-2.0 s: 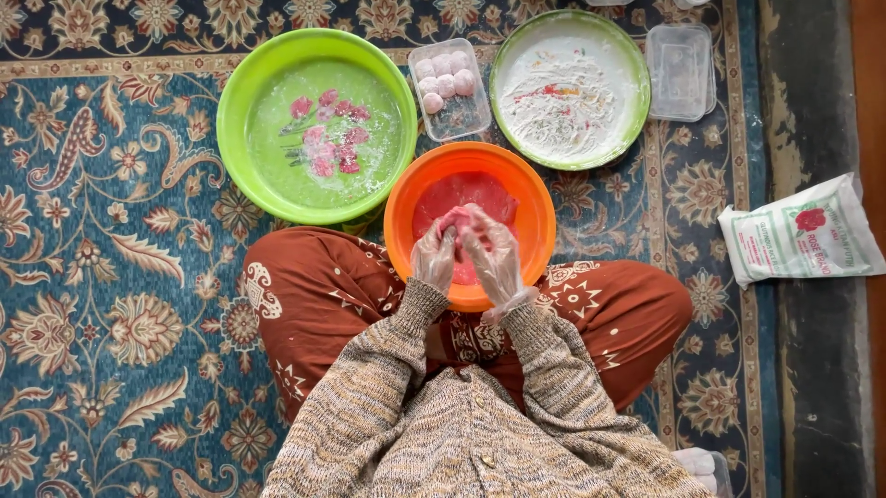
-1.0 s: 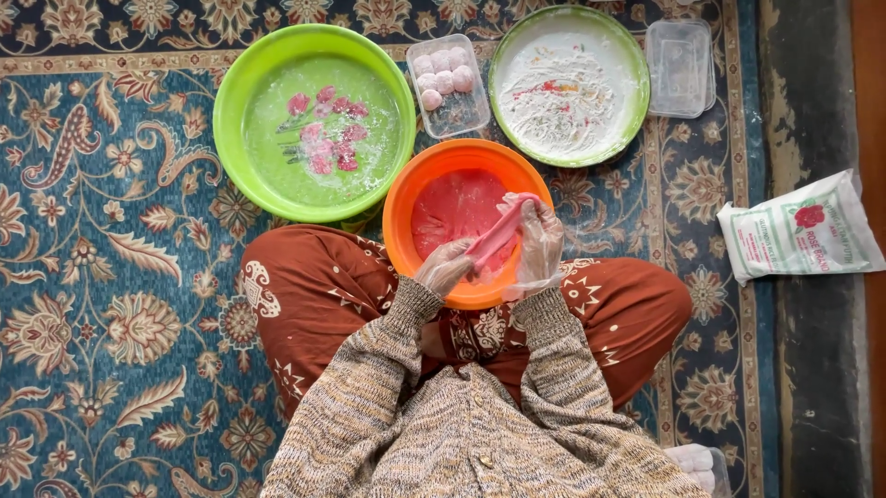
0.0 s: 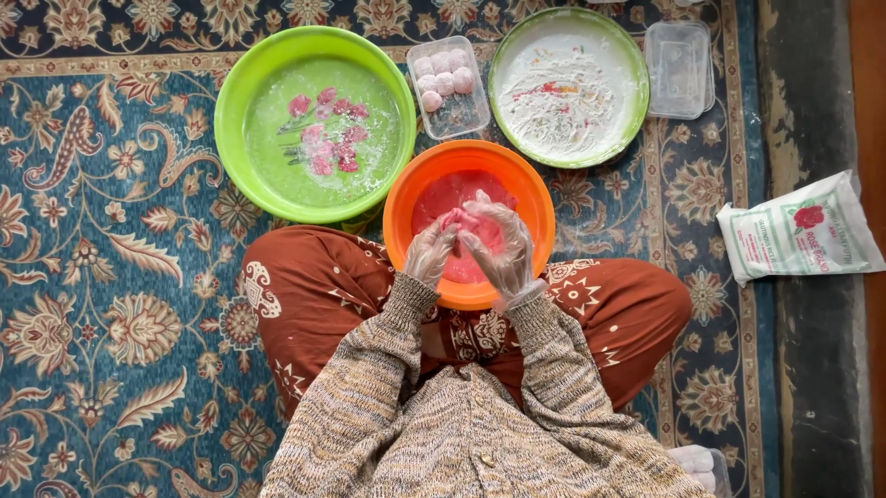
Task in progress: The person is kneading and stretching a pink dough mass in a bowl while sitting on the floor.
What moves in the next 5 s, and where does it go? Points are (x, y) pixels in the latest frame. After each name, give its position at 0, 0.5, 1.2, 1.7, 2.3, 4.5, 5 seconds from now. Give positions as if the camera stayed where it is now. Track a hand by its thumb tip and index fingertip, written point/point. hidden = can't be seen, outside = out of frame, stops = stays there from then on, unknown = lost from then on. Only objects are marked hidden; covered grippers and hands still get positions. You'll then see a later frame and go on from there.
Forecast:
small pink dough ball: (458, 221) (459, 227) (475, 228) (442, 248) (445, 225) (473, 267) (468, 271)
left hand: (456, 227)/(460, 213) (460, 225)/(462, 233) (443, 221)/(456, 255) (440, 224)/(445, 197) (435, 227)/(446, 210) (487, 266)/(484, 206) (472, 267)/(469, 233)
right hand: (453, 234)/(465, 208) (452, 233)/(457, 219) (509, 212)/(502, 214) (445, 262)/(444, 260) (446, 243)/(437, 223) (472, 276)/(466, 203) (480, 258)/(469, 197)

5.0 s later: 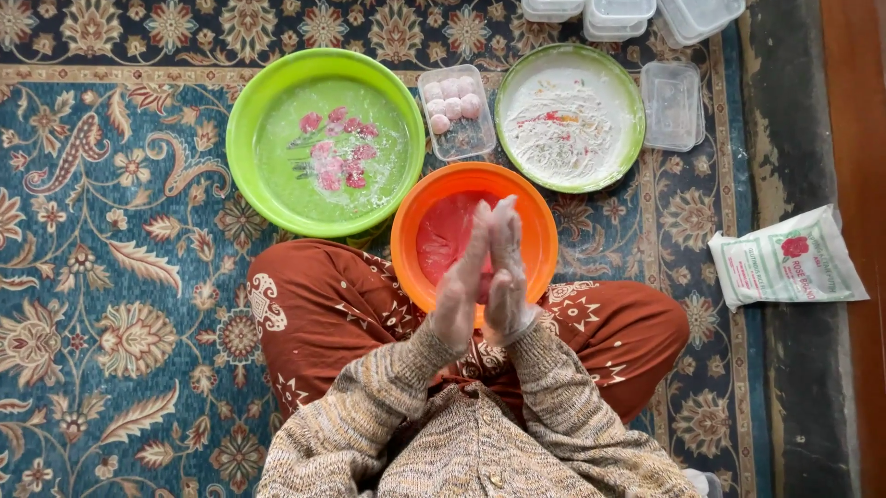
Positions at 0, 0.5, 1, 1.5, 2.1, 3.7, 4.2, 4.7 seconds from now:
small pink dough ball: (485, 286) (480, 280) (477, 291) (479, 306) (437, 306) (467, 291) (486, 281) (492, 282)
left hand: (485, 283)/(483, 251) (482, 231)/(461, 262) (481, 256)/(414, 250) (480, 279)/(411, 235) (427, 297)/(407, 237) (441, 242)/(482, 191) (412, 245)/(485, 204) (447, 247)/(495, 205)
right hand: (501, 273)/(493, 216) (472, 255)/(507, 241) (473, 268)/(504, 243) (502, 290)/(484, 219) (427, 322)/(421, 263) (483, 269)/(479, 221) (489, 266)/(492, 211) (503, 235)/(526, 199)

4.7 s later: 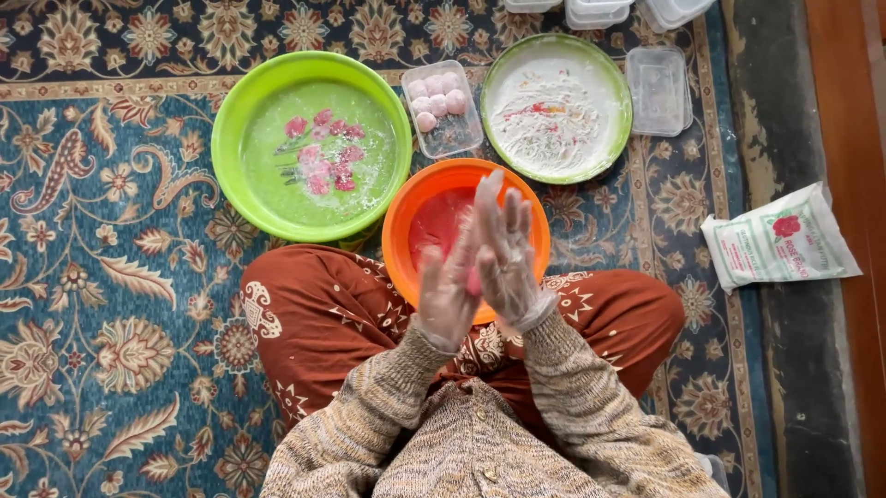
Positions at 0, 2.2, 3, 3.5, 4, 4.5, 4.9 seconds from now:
small pink dough ball: (475, 281) (462, 256) (471, 245) (491, 233) (552, 151) (529, 138) (529, 138)
left hand: (428, 248)/(475, 203) (475, 228)/(460, 202) (449, 214)/(459, 171) (450, 216)/(445, 184) (436, 223)/(433, 206) (435, 217)/(434, 207) (435, 214)/(434, 207)
right hand: (484, 233)/(504, 195) (507, 229)/(482, 164) (485, 208)/(459, 199) (509, 207)/(492, 188) (571, 130)/(563, 126) (579, 123)/(567, 113) (557, 136)/(554, 140)

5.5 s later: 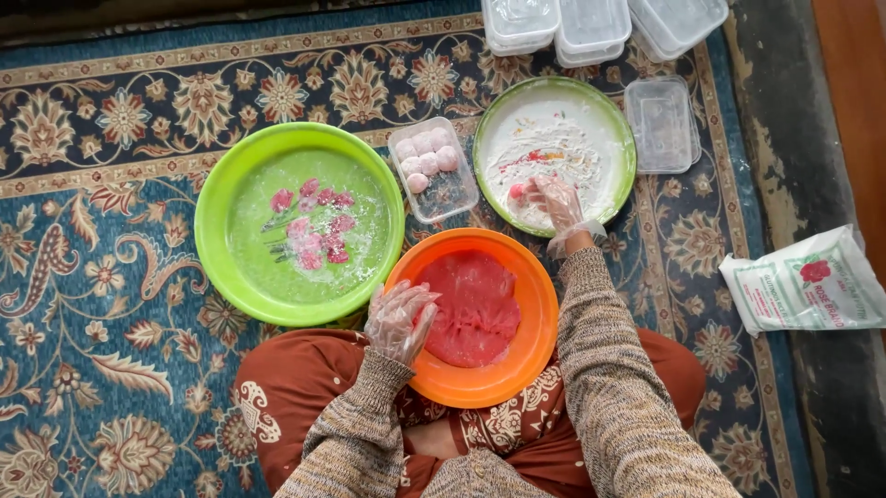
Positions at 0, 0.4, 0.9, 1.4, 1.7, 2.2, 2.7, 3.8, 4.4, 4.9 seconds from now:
small pink dough ball: (518, 192) (516, 195) (540, 198) (539, 200) (537, 181) (544, 201) (517, 194) (531, 197) (540, 209) (565, 206)
right hand: (536, 178)/(530, 179) (503, 199)/(502, 188) (526, 200)/(528, 185) (527, 206)/(527, 199) (518, 184)/(521, 179) (534, 210)/(530, 197) (503, 210)/(495, 194) (530, 209)/(524, 204) (528, 215)/(527, 209) (564, 205)/(568, 202)

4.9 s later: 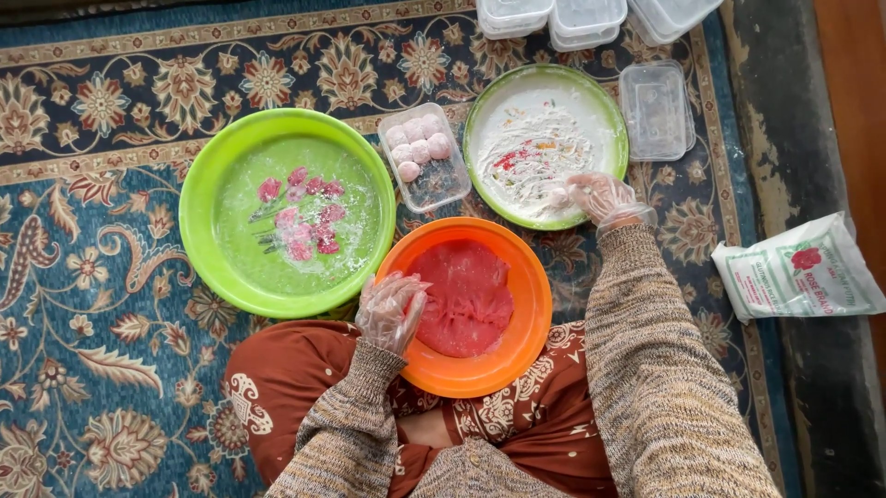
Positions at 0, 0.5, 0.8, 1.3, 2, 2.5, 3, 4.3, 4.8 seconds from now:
small pink dough ball: (558, 196) (538, 205) (570, 193) (557, 202) (539, 179) (545, 177) (548, 184) (566, 161) (551, 181)
right hand: (557, 195)/(561, 192) (589, 179)/(593, 183) (612, 177)/(613, 184) (569, 203)/(576, 205) (560, 184)/(556, 178) (548, 191)/(534, 173) (541, 197)/(559, 180) (559, 176)/(572, 166) (543, 194)/(543, 190)

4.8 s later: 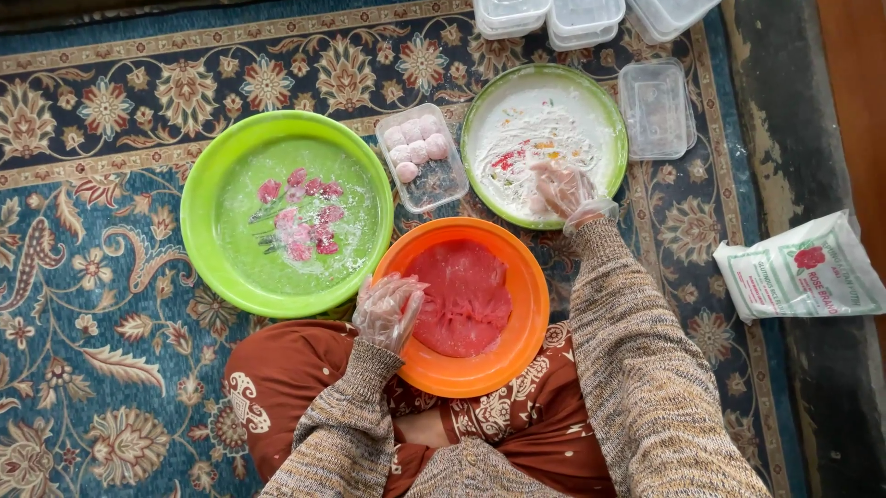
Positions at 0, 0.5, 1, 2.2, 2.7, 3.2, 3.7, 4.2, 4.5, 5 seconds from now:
small pink dough ball: (550, 180) (559, 183) (547, 204) (564, 163) (559, 162) (443, 172) (396, 184) (403, 181) stops
left hand: (422, 296)/(419, 292) (422, 298)/(419, 293) (421, 295)/(418, 291) (416, 295)/(414, 291) (413, 296)/(412, 290) (407, 298)/(405, 293) (400, 297)/(401, 290) stops
right hand: (542, 193)/(542, 189) (560, 197)/(553, 203) (552, 211)/(553, 206) (573, 155)/(565, 160) (561, 155)/(557, 144) (437, 177)/(436, 158) (393, 199)/(387, 182) (406, 179)/(409, 168) (409, 189)/(411, 177) (410, 175)/(419, 168)

